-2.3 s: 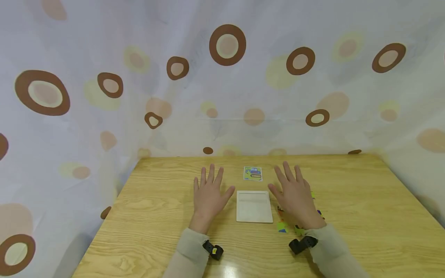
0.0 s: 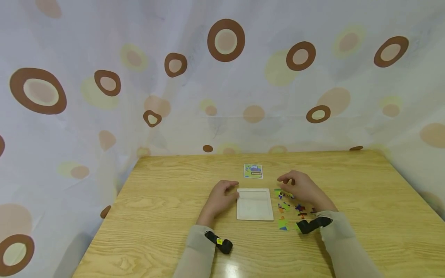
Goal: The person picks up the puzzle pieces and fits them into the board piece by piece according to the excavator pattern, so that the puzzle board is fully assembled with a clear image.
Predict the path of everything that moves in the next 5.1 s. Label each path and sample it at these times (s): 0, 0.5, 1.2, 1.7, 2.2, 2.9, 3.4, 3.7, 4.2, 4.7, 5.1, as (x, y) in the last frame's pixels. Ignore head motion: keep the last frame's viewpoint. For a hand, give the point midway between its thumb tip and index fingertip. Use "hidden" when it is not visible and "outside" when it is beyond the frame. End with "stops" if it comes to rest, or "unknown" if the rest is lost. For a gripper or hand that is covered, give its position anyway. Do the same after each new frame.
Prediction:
green corner puzzle piece with yellow and black joint: (280, 193) (280, 193) (279, 193) (274, 191) (268, 191) (256, 190) (250, 189) (248, 192) (247, 197) stops
right hand: (282, 181) (283, 187) (283, 189) (279, 188) (273, 188) (262, 187) (255, 187) (254, 189) (253, 193) (250, 194) (249, 195)

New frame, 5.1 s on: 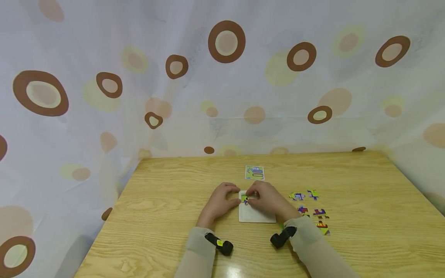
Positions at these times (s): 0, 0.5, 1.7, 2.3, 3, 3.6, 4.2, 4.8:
right hand: (251, 196) (252, 196) (252, 196) (253, 195) (260, 189) (274, 185) (285, 186) (292, 186)

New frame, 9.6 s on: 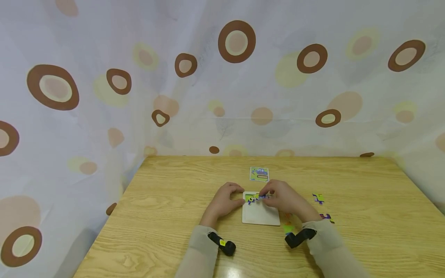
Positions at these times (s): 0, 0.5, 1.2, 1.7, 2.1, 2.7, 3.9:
right hand: (264, 196) (262, 198) (261, 198) (261, 197) (263, 196) (272, 190) (310, 193)

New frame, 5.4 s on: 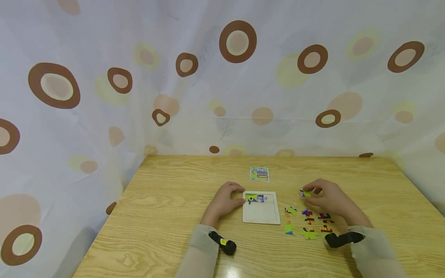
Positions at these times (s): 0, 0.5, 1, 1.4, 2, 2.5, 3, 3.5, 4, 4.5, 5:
green and purple corner puzzle piece: (305, 194) (291, 191) (275, 193) (269, 197) stops
right hand: (305, 192) (290, 190) (276, 192) (271, 196) (270, 198) (268, 198) (269, 198) (273, 191) (286, 187) (291, 191) (292, 199)

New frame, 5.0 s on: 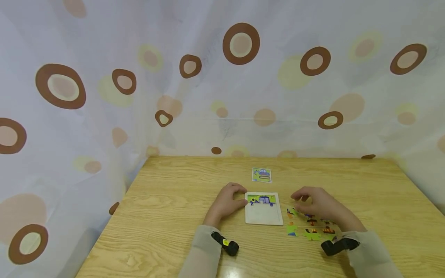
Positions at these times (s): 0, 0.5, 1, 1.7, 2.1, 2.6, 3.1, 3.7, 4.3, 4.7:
green and orange edge puzzle piece: (292, 212) (292, 212) (290, 209) (284, 204) (272, 204) (259, 204) (254, 207) stops
right hand: (294, 200) (294, 207) (294, 206) (286, 201) (277, 201) (265, 202) (259, 204) stops

